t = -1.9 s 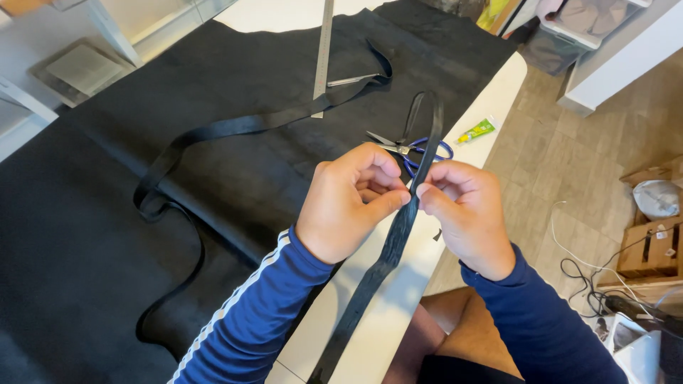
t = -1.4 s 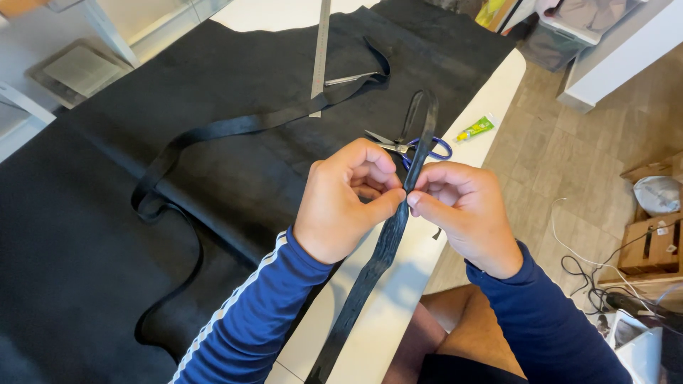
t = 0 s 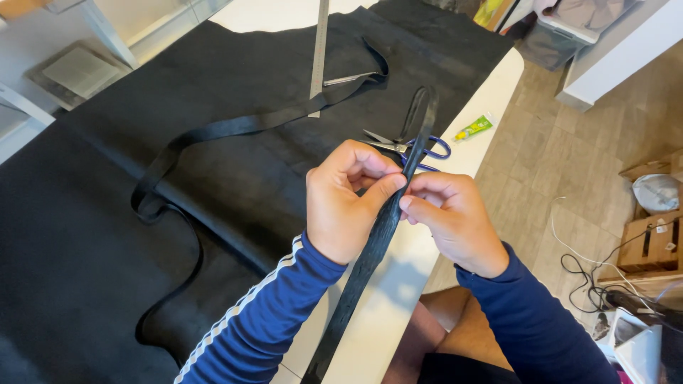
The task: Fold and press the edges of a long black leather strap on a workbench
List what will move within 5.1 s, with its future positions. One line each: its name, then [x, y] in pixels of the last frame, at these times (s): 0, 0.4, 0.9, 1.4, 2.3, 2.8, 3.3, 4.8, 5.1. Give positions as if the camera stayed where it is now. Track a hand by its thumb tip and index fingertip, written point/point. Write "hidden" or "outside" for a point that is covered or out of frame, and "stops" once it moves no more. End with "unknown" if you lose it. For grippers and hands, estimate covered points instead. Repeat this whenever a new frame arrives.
left hand: [403, 176]/[389, 170] [405, 194]/[396, 164] [403, 193]/[399, 168] [407, 194]/[401, 171] [403, 192]/[398, 170] [406, 196]/[399, 171] [400, 192]/[390, 173] [404, 175]/[392, 164] [404, 186]/[394, 167]
right hand: [399, 203]/[399, 202] [411, 200]/[411, 197] [411, 192]/[413, 190] [414, 189]/[420, 191] [410, 196]/[412, 197] [410, 198]/[413, 197] [404, 194]/[410, 188] [401, 204]/[399, 203] [410, 194]/[410, 198]

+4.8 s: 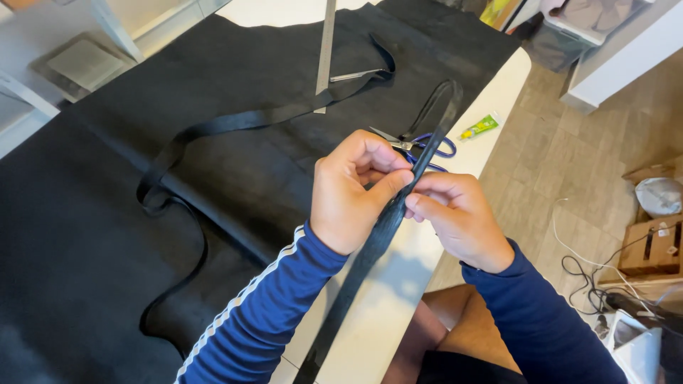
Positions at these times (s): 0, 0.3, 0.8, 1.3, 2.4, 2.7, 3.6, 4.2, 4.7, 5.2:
long black leather strap: [401, 201] [411, 198] [410, 202] [410, 205] [415, 198] [412, 198] [412, 204] [416, 197] [409, 192] [405, 191]
left hand: [411, 172]/[399, 161] [411, 183]/[401, 163] [410, 190]/[404, 168] [407, 196]/[404, 166] [409, 191]/[408, 157] [411, 189]/[406, 155] [412, 189]/[406, 155] [413, 188]/[404, 152] [409, 173]/[399, 148] [407, 172]/[395, 149]
right hand: [407, 201]/[404, 200] [416, 191]/[416, 196] [414, 189]/[413, 195] [415, 195]/[414, 199] [425, 182]/[423, 187] [420, 183]/[419, 184] [411, 178]/[418, 177] [423, 162]/[422, 168] [418, 184]/[416, 186] [402, 175]/[409, 166]

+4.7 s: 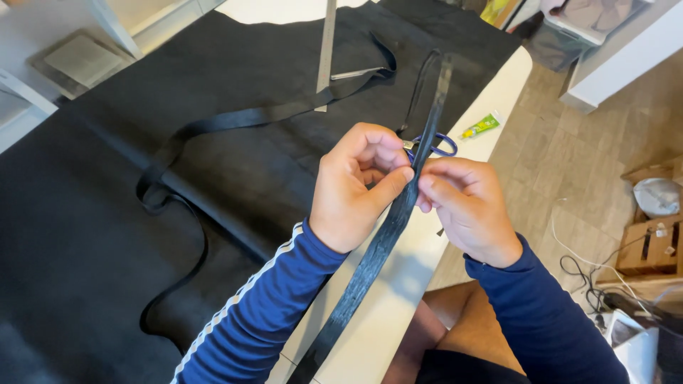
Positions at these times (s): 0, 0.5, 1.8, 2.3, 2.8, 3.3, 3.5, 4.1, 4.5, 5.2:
long black leather strap: [412, 190] [408, 189] [402, 187] [366, 210] [363, 221] [360, 213] [365, 208] [361, 215] [363, 209] [362, 219]
left hand: [412, 171]/[402, 146] [410, 170]/[398, 146] [402, 166]/[393, 146] [356, 197]/[344, 163] [350, 206]/[341, 163] [354, 196]/[337, 164] [360, 194]/[342, 165] [359, 200]/[341, 169] [356, 196]/[343, 164] [358, 207]/[349, 172]
right hand: [421, 182]/[418, 184] [405, 173]/[412, 164] [405, 179]/[408, 173] [370, 200]/[373, 191] [365, 200]/[371, 204] [364, 198]/[368, 203] [372, 198]/[376, 209] [365, 197]/[368, 202] [371, 206]/[370, 208] [367, 206]/[372, 216]

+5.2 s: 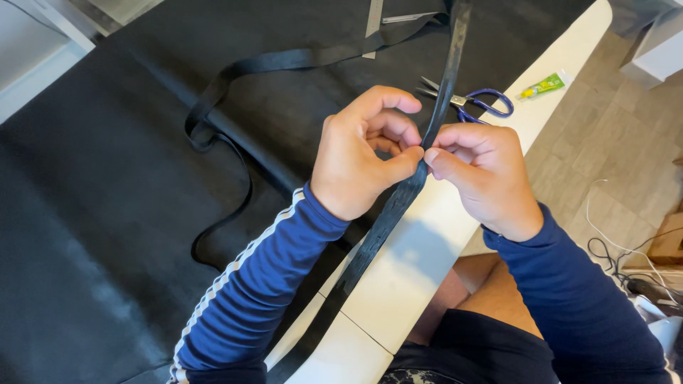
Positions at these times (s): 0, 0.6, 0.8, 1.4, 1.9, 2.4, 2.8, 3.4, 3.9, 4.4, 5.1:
long black leather strap: [422, 166] [428, 152] [426, 154] [428, 159] [430, 158] [426, 154] [428, 155] [428, 164] [426, 159] [430, 157] [423, 170]
left hand: [421, 152]/[418, 113] [423, 145]/[415, 101] [423, 145]/[412, 101] [424, 148]/[416, 115] [427, 151]/[416, 111] [422, 139]/[407, 104] [425, 148]/[413, 111] [427, 150]/[414, 117] [421, 146]/[415, 109] [424, 151]/[415, 109] [414, 158]/[413, 117]
right hand: [425, 154]/[429, 165] [435, 135]/[433, 134] [432, 143]/[430, 143] [436, 146]/[441, 153] [437, 144]/[437, 143] [439, 132]/[436, 130] [435, 138]/[442, 136] [432, 152]/[439, 142] [429, 148]/[437, 144] [434, 141]/[441, 140] [422, 158]/[430, 153]

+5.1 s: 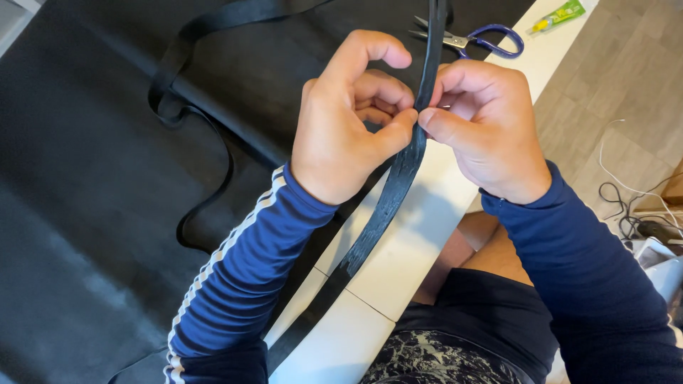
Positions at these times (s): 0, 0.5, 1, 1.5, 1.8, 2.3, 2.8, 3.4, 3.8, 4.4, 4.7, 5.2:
long black leather strap: [418, 130] [411, 124] [411, 134] [427, 157] [423, 165] [430, 207] [439, 211] [413, 206] [370, 193] [421, 156] [416, 166] [406, 190]
left hand: [406, 116]/[401, 66] [405, 111]/[394, 57] [404, 123]/[402, 41] [445, 144]/[448, 64] [403, 199]/[417, 144] [390, 267]/[396, 229] [368, 303]/[370, 267] [330, 329]/[330, 294] [376, 213]/[360, 181] [434, 130]/[425, 112] [419, 145]/[423, 134] [398, 191]/[401, 187]
right hand: [416, 115]/[426, 109] [413, 106]/[419, 100] [404, 97]/[416, 99] [431, 102]/[423, 105] [512, 48]/[486, 63] [574, 29]/[554, 43] [601, 30]/[619, 34] [573, 27]/[601, 25] unknown

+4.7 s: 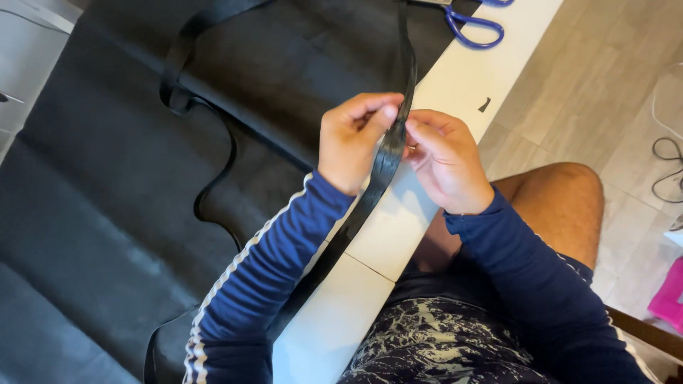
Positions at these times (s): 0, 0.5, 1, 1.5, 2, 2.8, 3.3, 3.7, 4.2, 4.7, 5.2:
long black leather strap: [398, 128] [392, 154] [392, 160] [393, 163] [395, 161] [395, 165] [395, 155] [391, 157] [398, 158] [390, 161] [393, 162]
left hand: [397, 106]/[399, 95] [384, 155]/[387, 151] [390, 158]/[384, 143] [391, 165]/[376, 142] [391, 163]/[375, 138] [391, 166]/[377, 141] [390, 158]/[376, 140] [384, 155]/[373, 135] [382, 159]/[373, 142] [384, 163]/[370, 145] [384, 162]/[368, 150]
right hand: [406, 121]/[399, 118] [395, 148]/[398, 142] [392, 162]/[399, 149] [395, 166]/[402, 159] [397, 159]/[403, 151] [397, 165]/[403, 160] [402, 160]/[404, 158] [400, 164]/[402, 161] [405, 152]/[410, 151] [394, 162]/[398, 154] [399, 167]/[405, 163]

